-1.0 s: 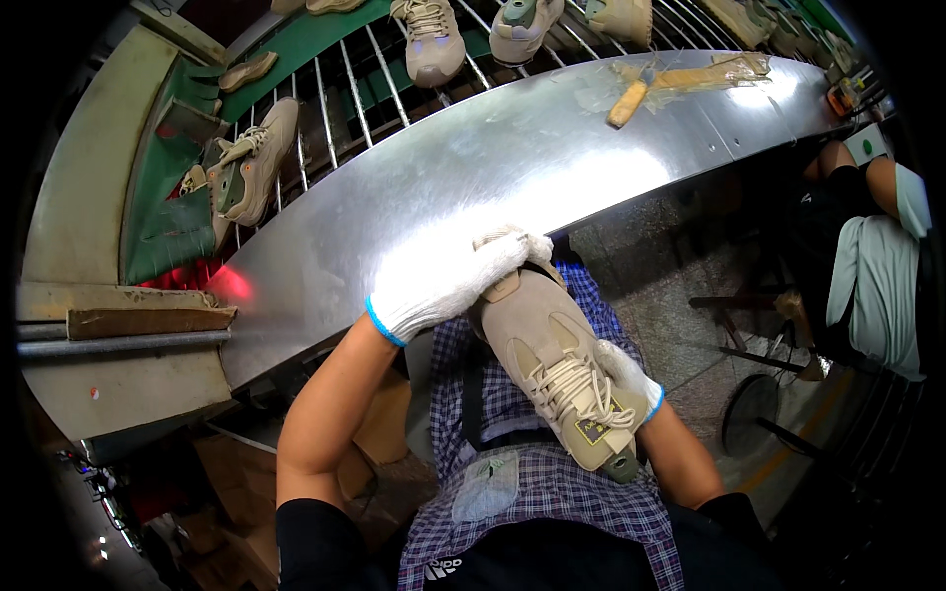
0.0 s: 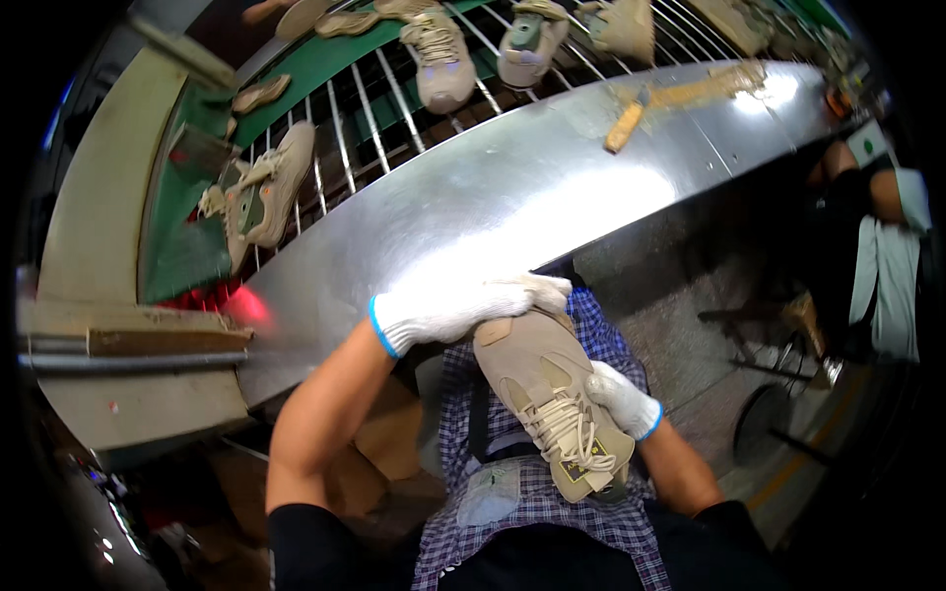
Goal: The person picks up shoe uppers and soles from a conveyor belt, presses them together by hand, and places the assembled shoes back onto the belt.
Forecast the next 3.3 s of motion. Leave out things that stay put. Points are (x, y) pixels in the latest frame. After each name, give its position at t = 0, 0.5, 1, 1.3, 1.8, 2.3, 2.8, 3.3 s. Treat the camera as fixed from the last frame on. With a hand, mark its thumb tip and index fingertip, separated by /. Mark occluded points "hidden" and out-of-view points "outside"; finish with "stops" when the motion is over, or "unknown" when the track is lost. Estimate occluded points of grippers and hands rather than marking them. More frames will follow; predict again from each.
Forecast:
beige laced shoe upper: (553, 399) (591, 393) (586, 365) (524, 379) (528, 417) (511, 431) (527, 435) (503, 448)
tan rubber shoe sole: hidden (532, 376) (488, 393) (461, 402) (485, 356) (462, 363) (477, 397) (476, 375)
left hand: (535, 299)/(559, 300) (578, 281)/(604, 279) (572, 349)/(534, 216) (503, 342)/(462, 236) (498, 405)/(445, 355) (482, 321)/(455, 283) (493, 351)/(495, 301) (474, 408)/(464, 340)
right hand: (588, 379)/(544, 364) (634, 360)/(573, 364) (626, 337)/(549, 358) (561, 343)/(550, 331) (517, 366)/(489, 239) (518, 404)/(478, 271) (532, 377)/(505, 287) (520, 392)/(494, 294)

